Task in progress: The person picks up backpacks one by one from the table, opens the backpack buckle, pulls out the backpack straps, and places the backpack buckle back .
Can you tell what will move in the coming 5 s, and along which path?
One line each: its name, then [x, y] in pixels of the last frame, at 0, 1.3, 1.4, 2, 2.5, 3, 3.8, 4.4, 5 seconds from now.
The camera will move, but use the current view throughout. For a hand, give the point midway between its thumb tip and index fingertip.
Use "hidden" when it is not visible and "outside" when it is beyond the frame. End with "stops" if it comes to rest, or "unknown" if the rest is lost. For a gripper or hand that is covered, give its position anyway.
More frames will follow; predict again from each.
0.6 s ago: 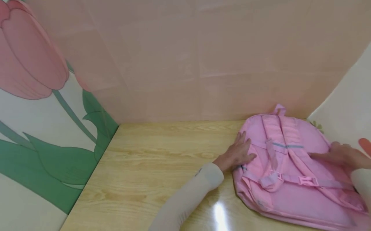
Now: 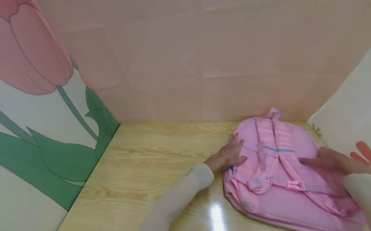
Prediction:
pink backpack: [283, 172] [232, 171] [230, 171] [217, 170] [211, 170] stops
left hand: [252, 149] [209, 145] [206, 145] [195, 145] unknown
right hand: [318, 160] [262, 153] [259, 152] [244, 148] [238, 147] [239, 146] [223, 178] stops

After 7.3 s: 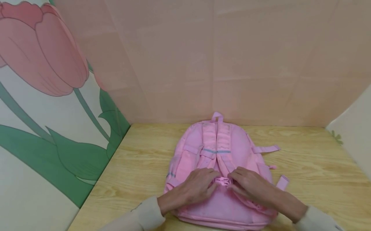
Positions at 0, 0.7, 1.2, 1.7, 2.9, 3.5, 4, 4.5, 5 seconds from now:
left hand: [226, 181] [227, 184] [228, 190] [227, 177] [234, 178] stops
right hand: [235, 183] [238, 183] [237, 182] [237, 182] [236, 182] [241, 183] stops

